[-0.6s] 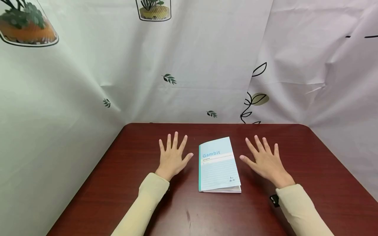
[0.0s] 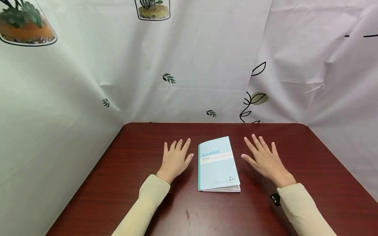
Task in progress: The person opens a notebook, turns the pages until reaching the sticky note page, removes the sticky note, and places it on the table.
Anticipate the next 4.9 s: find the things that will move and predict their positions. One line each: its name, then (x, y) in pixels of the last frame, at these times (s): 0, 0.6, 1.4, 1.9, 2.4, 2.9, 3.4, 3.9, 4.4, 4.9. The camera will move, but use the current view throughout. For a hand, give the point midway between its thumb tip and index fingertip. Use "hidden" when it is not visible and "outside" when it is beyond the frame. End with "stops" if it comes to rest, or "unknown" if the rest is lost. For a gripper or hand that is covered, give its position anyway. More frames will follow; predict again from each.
light blue notebook: (218, 165) (218, 165) (218, 164) (218, 164) (218, 164) (217, 162) (217, 163) (213, 164) (207, 164) (203, 165)
left hand: (189, 148) (208, 167) (227, 186) (228, 186) (226, 183) (225, 172) (214, 162) (197, 149) (175, 142) (167, 148)
right hand: (243, 148) (242, 155) (236, 165) (230, 174) (229, 176) (229, 177) unknown

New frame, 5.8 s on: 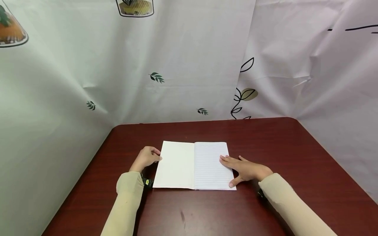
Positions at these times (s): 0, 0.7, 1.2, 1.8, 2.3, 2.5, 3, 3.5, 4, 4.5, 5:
left hand: (157, 158) (157, 160) (158, 159) (159, 153) (162, 143) (165, 141) (200, 160) (211, 182) stops

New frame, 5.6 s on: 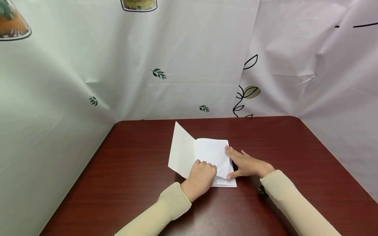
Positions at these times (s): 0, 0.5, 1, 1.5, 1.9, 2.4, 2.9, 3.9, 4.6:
left hand: (208, 176) (205, 172) (203, 160) (192, 148) (182, 144) (169, 142) (162, 144) (159, 151) (159, 153)

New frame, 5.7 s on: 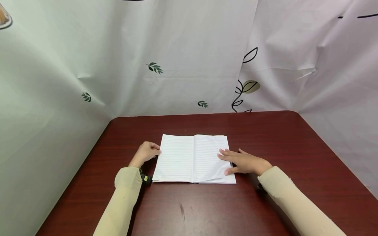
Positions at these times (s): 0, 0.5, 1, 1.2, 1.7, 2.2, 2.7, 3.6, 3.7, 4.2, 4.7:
left hand: (156, 151) (157, 150) (155, 144) (155, 143) (154, 140) (171, 142) (199, 161) (212, 178) (211, 177) (208, 175) (206, 173)

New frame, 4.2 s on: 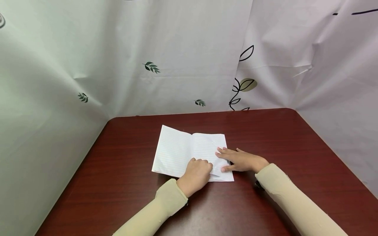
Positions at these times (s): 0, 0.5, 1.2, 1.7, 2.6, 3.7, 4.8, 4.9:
left hand: (205, 174) (203, 172) (202, 168) (197, 163) (195, 152) (161, 155) (146, 173) (146, 174)

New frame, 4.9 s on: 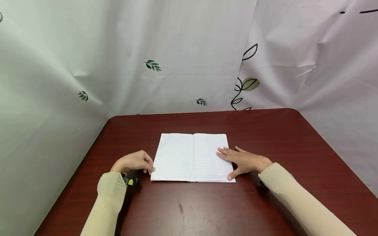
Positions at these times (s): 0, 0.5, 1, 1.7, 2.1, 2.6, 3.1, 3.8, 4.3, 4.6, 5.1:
left hand: (147, 174) (148, 175) (147, 174) (148, 169) (148, 161) (156, 153) (187, 156) (214, 171) (217, 174) stops

